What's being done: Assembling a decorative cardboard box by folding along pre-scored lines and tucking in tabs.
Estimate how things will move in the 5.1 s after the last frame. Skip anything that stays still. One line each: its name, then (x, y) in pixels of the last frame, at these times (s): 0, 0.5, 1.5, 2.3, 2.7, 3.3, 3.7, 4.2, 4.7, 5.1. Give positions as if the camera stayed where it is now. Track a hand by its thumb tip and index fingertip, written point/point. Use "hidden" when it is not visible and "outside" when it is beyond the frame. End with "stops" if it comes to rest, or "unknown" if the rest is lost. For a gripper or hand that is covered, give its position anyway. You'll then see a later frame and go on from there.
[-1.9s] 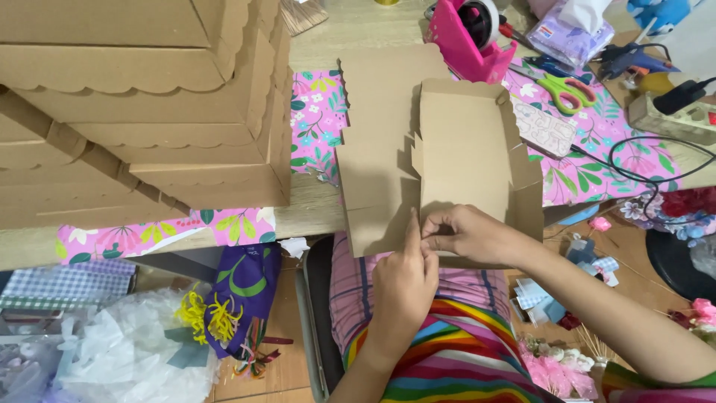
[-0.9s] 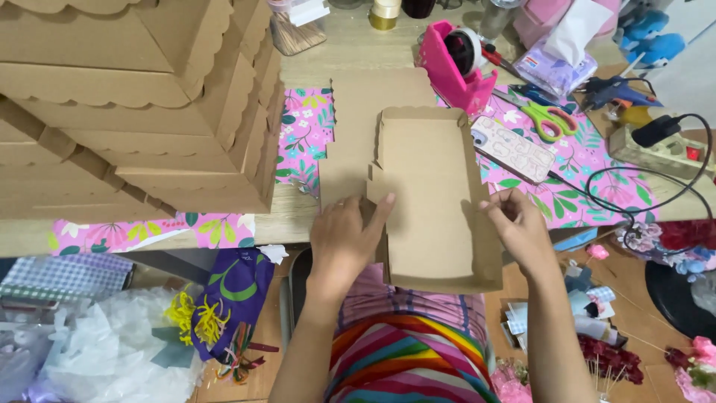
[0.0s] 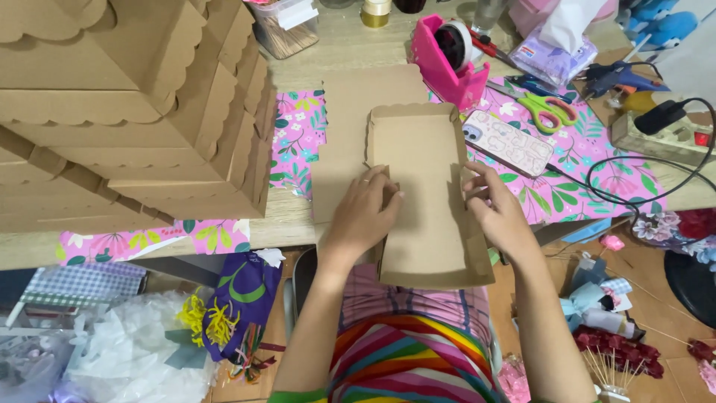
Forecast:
small brown cardboard box with scalloped lid: (425, 194) (425, 194) (438, 212) (438, 215) (419, 207) (408, 209) (407, 214) (420, 190) (448, 186) (463, 177)
left hand: (401, 195)/(395, 190) (383, 193)/(380, 153) (378, 207)/(364, 184) (401, 175)/(377, 173) (379, 166)/(349, 166) (368, 185)/(360, 171) (369, 192)/(365, 183) (387, 146)/(347, 135) (423, 141)/(408, 111) (398, 144)/(378, 111)
right hand: (474, 202)/(468, 167) (474, 201)/(460, 161) (492, 210)/(492, 196) (490, 218)/(500, 200) (481, 210)/(485, 190) (472, 215)/(451, 189) (477, 216)/(451, 198) (489, 217)/(489, 190) (488, 217)/(479, 195) (499, 211)/(501, 189)

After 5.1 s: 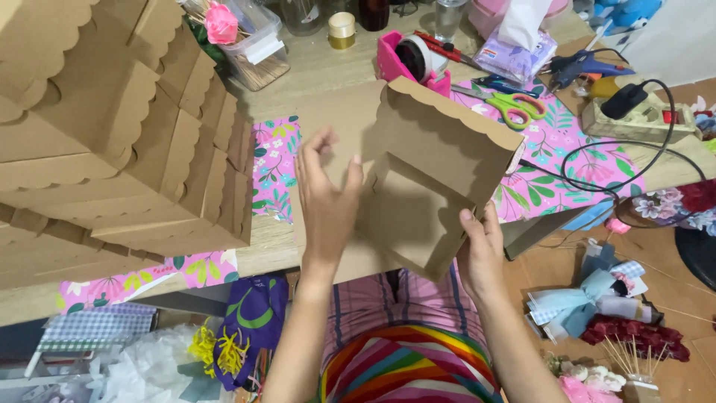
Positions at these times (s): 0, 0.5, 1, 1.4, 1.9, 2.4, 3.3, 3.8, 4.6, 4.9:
small brown cardboard box with scalloped lid: (431, 181) (420, 169) (415, 172) (411, 172) (409, 169) (412, 169) (410, 166) (411, 169) (421, 170) (425, 172)
left hand: (355, 160)/(332, 132) (452, 224)/(453, 212) (437, 211)/(438, 211) (437, 210)/(442, 207) (435, 211)/(439, 208) (435, 211)/(440, 205) (443, 219)/(441, 212) (439, 214)/(436, 213) (446, 219)/(446, 221) (446, 224)/(448, 224)
right hand: (469, 210)/(470, 188) (455, 205)/(444, 184) (461, 214)/(475, 202) (460, 212)/(486, 192) (456, 216)/(481, 194) (455, 219)/(480, 195) (454, 216)/(478, 194) (457, 214)/(471, 194) (450, 222)/(451, 229) (451, 222)/(452, 229)

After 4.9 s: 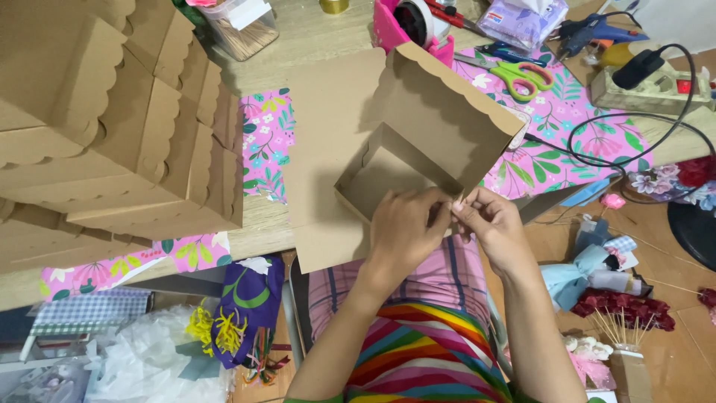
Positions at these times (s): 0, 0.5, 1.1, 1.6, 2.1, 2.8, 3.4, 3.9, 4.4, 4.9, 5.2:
small brown cardboard box with scalloped lid: (427, 150) (429, 146) (422, 166) (397, 184) (400, 169) (413, 156) (389, 163) stops
left hand: (451, 206)/(451, 206) (445, 202)/(447, 178) (390, 200)/(412, 182) (350, 215)/(375, 207) (391, 206)/(385, 204) (420, 206)/(417, 207) (418, 202)/(414, 202) (417, 205)/(414, 203) (419, 206)/(416, 204) (414, 206)/(410, 201) (418, 209)/(414, 205)
right hand: (454, 203)/(455, 210) (451, 199)/(458, 206) (454, 149)/(452, 144) (444, 144)/(439, 139) (453, 93)/(449, 87) (439, 199)/(456, 206) (446, 202)/(452, 203) (435, 205)/(441, 206) (435, 202)/(440, 207) (427, 206)/(430, 201) (426, 207)/(427, 205)

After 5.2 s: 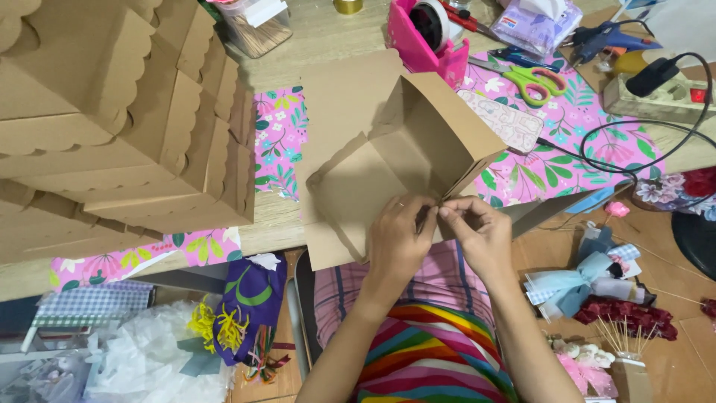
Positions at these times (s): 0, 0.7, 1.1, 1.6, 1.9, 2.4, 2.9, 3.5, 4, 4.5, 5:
small brown cardboard box with scalloped lid: (403, 166) (405, 167) (401, 171) (412, 182) (413, 181) (411, 182) (421, 194) (415, 184) (413, 186) (415, 193) (418, 201)
left hand: (435, 210)/(431, 206) (429, 219)/(432, 212) (443, 217)/(431, 184) (331, 194)/(336, 172) (345, 207)/(337, 191) (340, 220)/(347, 194) (361, 248)/(365, 213) (354, 178)/(362, 176) (370, 213)/(345, 186) (381, 226)/(348, 186) (394, 242)/(360, 200)
right hand: (441, 208)/(442, 206) (436, 212)/(447, 208) (439, 213)/(452, 202) (479, 193)/(497, 167) (491, 201)/(494, 186) (448, 252)/(458, 171) (480, 221)/(477, 180) (469, 204)/(472, 188) (466, 210)/(476, 185) (468, 216)/(485, 188) (475, 226)/(498, 204)

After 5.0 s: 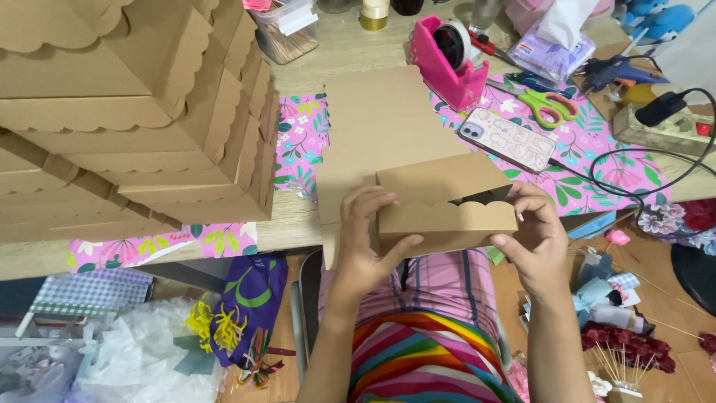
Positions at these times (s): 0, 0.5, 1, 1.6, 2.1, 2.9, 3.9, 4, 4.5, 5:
small brown cardboard box with scalloped lid: (444, 205) (440, 209) (439, 212) (435, 243) (417, 260) (454, 209) (451, 234) (456, 222) (428, 195) (395, 5)
left hand: (422, 241)/(393, 198) (425, 241)/(397, 196) (425, 242)/(399, 200) (391, 261)/(378, 190) (387, 238)/(382, 199) (365, 222)/(358, 186) (387, 228)/(378, 181) (395, 216)/(386, 174) (368, 159)/(377, 150) (337, 61)/(318, 47)
right hand: (495, 234)/(518, 214) (492, 236)/(515, 214) (494, 227)/(512, 201) (491, 268)/(508, 189) (470, 268)/(461, 216) (507, 209)/(503, 188) (508, 239)/(522, 183) (517, 235)/(525, 185) (468, 224)/(493, 168) outside

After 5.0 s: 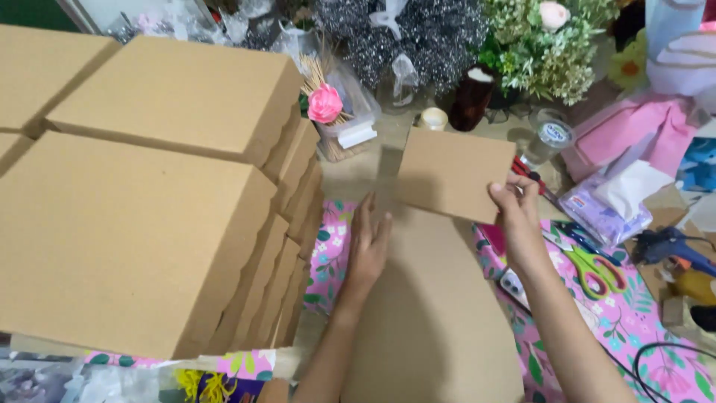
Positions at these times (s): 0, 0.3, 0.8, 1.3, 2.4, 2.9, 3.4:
small brown cardboard box with scalloped lid: (454, 174) (414, 146) (406, 152) (408, 150) (418, 145) stops
left hand: (388, 217)/(372, 193) (396, 234)/(385, 207) (393, 235)/(384, 209) (395, 234)/(382, 207) (382, 159)/(374, 153) (387, 163)/(384, 158) (386, 162)/(384, 160)
right hand: (497, 184)/(507, 179) (439, 141)/(449, 147) (443, 147)/(442, 148) (451, 152)/(454, 152) (435, 163)/(446, 141) (446, 160)/(446, 149) (450, 161)/(447, 150)

